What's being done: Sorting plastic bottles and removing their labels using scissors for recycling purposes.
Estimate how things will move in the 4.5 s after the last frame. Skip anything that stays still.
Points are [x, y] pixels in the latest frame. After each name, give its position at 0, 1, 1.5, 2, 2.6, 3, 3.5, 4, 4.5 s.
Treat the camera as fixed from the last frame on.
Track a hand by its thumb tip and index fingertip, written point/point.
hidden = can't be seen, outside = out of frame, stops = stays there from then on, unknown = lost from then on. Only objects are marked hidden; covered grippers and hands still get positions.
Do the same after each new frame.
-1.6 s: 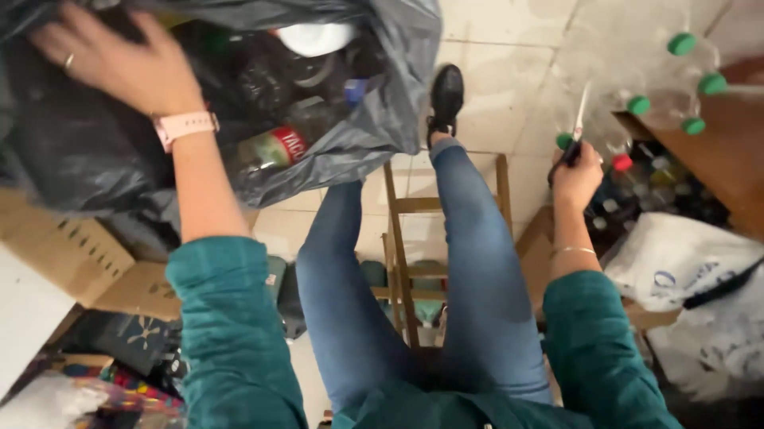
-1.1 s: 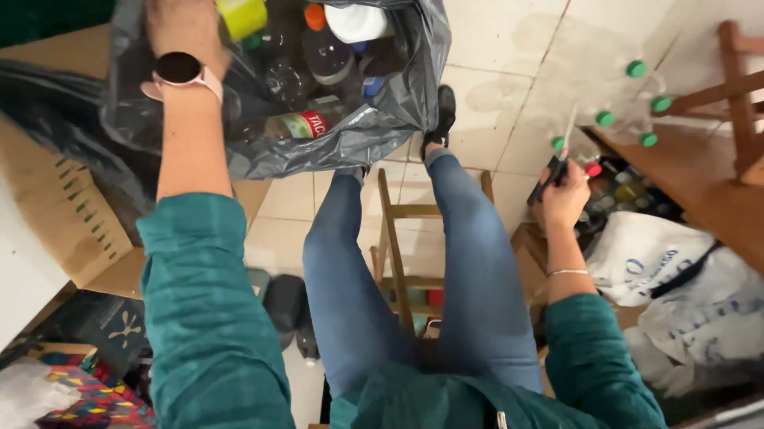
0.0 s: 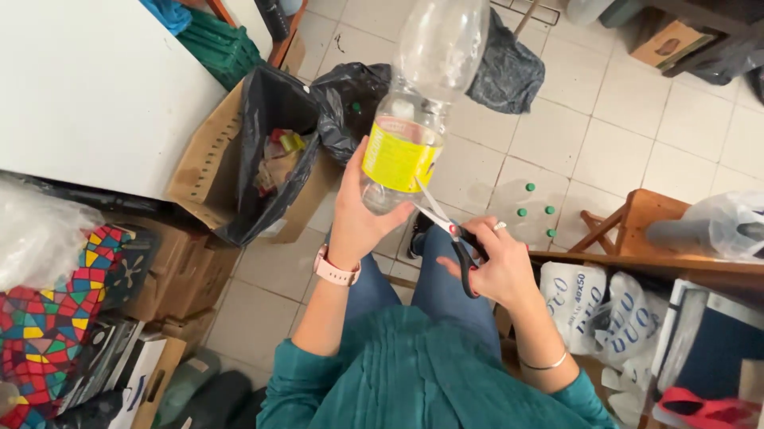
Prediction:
black and red scissors: [455, 234] [453, 259] [471, 242] [632, 156] [653, 168] [625, 165] [554, 182] [523, 179] [517, 186]
clear plastic bottle with green cap: [424, 95] [385, 94] [456, 136] [492, 208] [481, 223] [474, 184] [450, 149] [427, 130] [431, 119]
bright yellow bottle label: [401, 158] [393, 164] [438, 213] [425, 244] [416, 245] [392, 195] [352, 205] [381, 163] [384, 157]
left hand: [417, 204]/[367, 139] [410, 210]/[362, 155] [446, 261]/[415, 188] [413, 293]/[418, 208] [412, 248]/[426, 229] [377, 176]/[375, 176] [373, 175]/[359, 171] [392, 146]/[382, 143] [396, 143]/[381, 134]
right hand: [441, 258]/[461, 232] [424, 300]/[456, 270] [440, 277]/[468, 250] [589, 179]/[587, 188] [598, 196]/[592, 172] [584, 164]/[574, 169] [550, 161]/[542, 171] [520, 155]/[515, 166] [519, 159]/[511, 167]

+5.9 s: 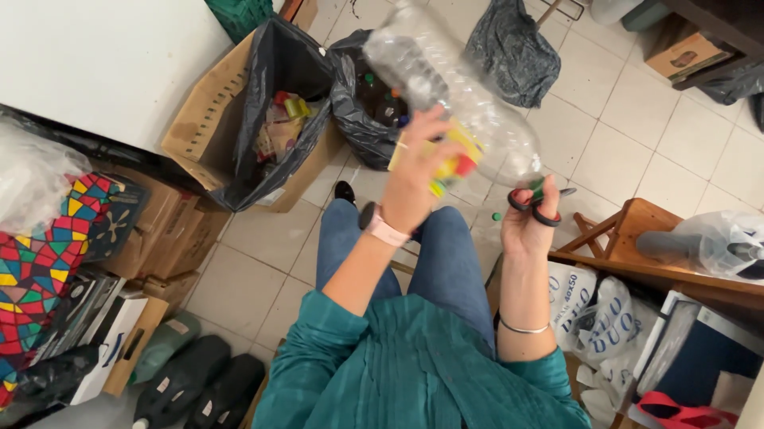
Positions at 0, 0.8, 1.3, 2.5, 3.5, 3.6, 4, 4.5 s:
black and red scissors: [540, 200] [551, 211] [502, 199] [494, 195] [474, 169] [475, 171] [481, 185] [499, 207]
clear plastic bottle with green cap: [456, 98] [487, 169] [482, 178] [480, 168] stops
bright yellow bottle label: [444, 155] [259, 112] hidden hidden hidden hidden hidden hidden
clear plastic bottle with green cap: hidden hidden hidden hidden [396, 77] [398, 71] [352, 114] [364, 140]
orange-yellow and red bottle label: hidden hidden hidden hidden [408, 71] [417, 67] [412, 123] [419, 161]
left hand: [467, 159]/[464, 148] [262, 106]/[247, 100] [365, 64]/[374, 59] [365, 111]/[363, 106] [353, 87]/[340, 94] [330, 79]/[324, 77] [187, 91]/[236, 75] [198, 91]/[254, 91]
right hand: [552, 175]/[539, 182] [522, 192]/[532, 200] [486, 194]/[501, 196] [483, 202]/[494, 200] [457, 178]/[475, 170] [463, 190]/[481, 171] [481, 211]/[493, 178] [497, 229]/[516, 199]

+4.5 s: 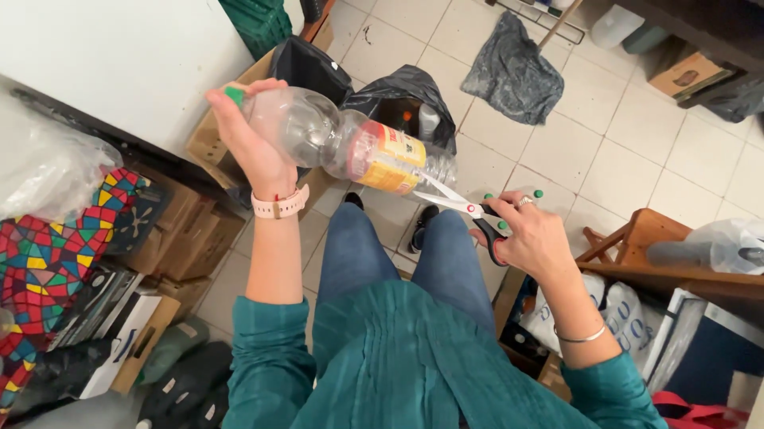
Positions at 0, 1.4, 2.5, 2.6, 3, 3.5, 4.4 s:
black and red scissors: [474, 211] [475, 216] [469, 216] [470, 214] [470, 215] [478, 207] [491, 208]
clear plastic bottle with green cap: [343, 142] [366, 151] [383, 165] [383, 165] [384, 171] [398, 167] [394, 155]
orange-yellow and red bottle label: [389, 160] [406, 172] [416, 188] [416, 188] [418, 194] [435, 189] [432, 172]
left hand: [209, 98]/[254, 101] [247, 81]/[284, 91] [280, 86]/[314, 95] [280, 86]/[314, 96] [280, 89]/[316, 100] [302, 90]/[334, 101] [293, 106]/[322, 111]
right hand: [473, 231]/[489, 203] [472, 249]/[496, 209] [470, 244]/[490, 210] [472, 240]/[491, 207] [482, 236]/[500, 209] [520, 227]/[504, 202] [467, 213]/[480, 193]

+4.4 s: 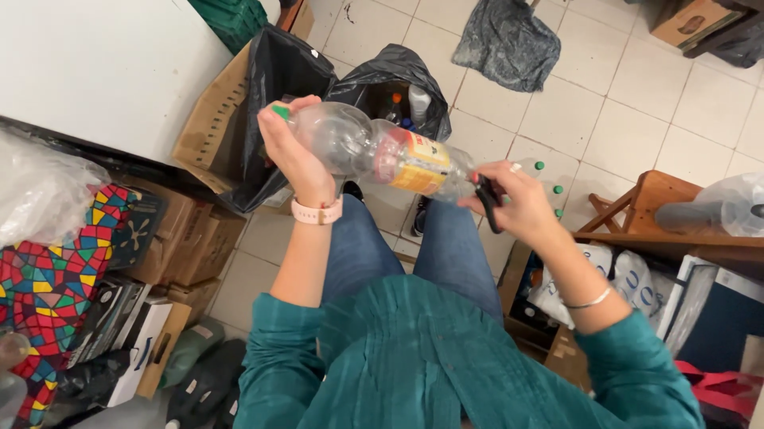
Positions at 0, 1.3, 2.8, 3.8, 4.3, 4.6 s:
black and red scissors: [485, 193] [350, 135] [329, 89] [541, 144] [519, 161] [510, 190]
clear plastic bottle with green cap: [376, 151] [274, 145] [189, 145] [511, 103] [522, 151] [517, 149]
orange-yellow and red bottle label: [418, 164] [337, 153] [308, 97] hidden hidden hidden
left hand: [262, 112]/[295, 112] [200, 147]/[223, 142] [112, 172]/[132, 177] [519, 122]/[521, 110] unknown
right hand: [461, 201]/[472, 178] [340, 162]/[343, 151] [319, 107]/[326, 101] [516, 134]/[530, 133] [517, 156]/[523, 160] [516, 185]/[518, 191]

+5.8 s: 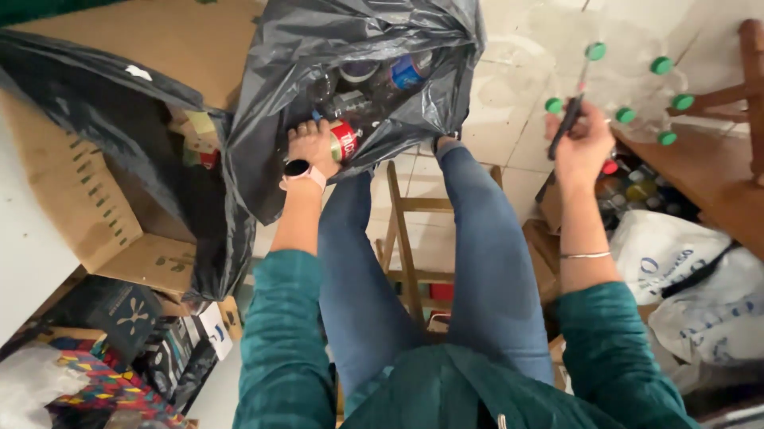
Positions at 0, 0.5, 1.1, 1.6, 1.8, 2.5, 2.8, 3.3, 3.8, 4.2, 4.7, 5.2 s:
black and red scissors: [573, 105] [446, 300] outside [465, 428] [478, 427] outside outside outside outside outside outside outside
clear plastic bottle with green cap: [338, 139] outside outside outside outside outside outside outside outside outside outside outside
red and yellow Tacconi label: [340, 141] outside outside outside outside outside outside outside outside outside outside outside
left hand: [335, 162]/[322, 123] [306, 297]/[276, 228] outside outside outside outside outside outside outside [372, 421]/[381, 414] [388, 401]/[392, 394] [348, 373]/[353, 370]
right hand: [549, 113]/[569, 103] [425, 330]/[446, 289] outside outside/[475, 424] outside/[489, 421] outside outside outside outside outside outside outside

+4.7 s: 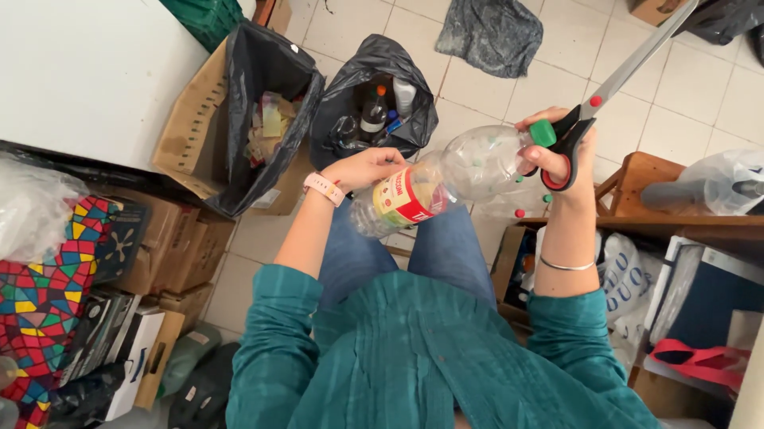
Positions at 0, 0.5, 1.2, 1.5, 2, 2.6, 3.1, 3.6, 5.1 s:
black and red scissors: [590, 107] [589, 106] [593, 124] [563, 117] [511, 117] [551, 145] [638, 165] [578, 141] [469, 148]
clear plastic bottle with green cap: [449, 182] [451, 174] [464, 124] [447, 127] [403, 100] [437, 114] [493, 137] [506, 116] [458, 145]
red and yellow Tacconi label: [407, 198] [404, 187] [428, 127] [419, 128] [399, 109] [384, 98] [246, 106] [228, 103] hidden
small yellow label scrap: hidden [402, 150] [258, 148] [260, 139] hidden hidden hidden hidden hidden
left hand: [405, 166]/[407, 170] [387, 138]/[390, 138] [253, 156]/[256, 154] [261, 143]/[253, 137] [307, 110]/[341, 88] [363, 107]/[358, 101] [219, 112]/[224, 114] [241, 120]/[249, 107] [377, 114]/[376, 112]
right hand: [524, 149]/[530, 122] [518, 140]/[526, 118] [556, 115]/[555, 114] [537, 109]/[531, 115] [500, 107]/[493, 117] [518, 133]/[523, 132] [589, 159]/[593, 150] [539, 133]/[554, 129] [460, 148]/[469, 147]

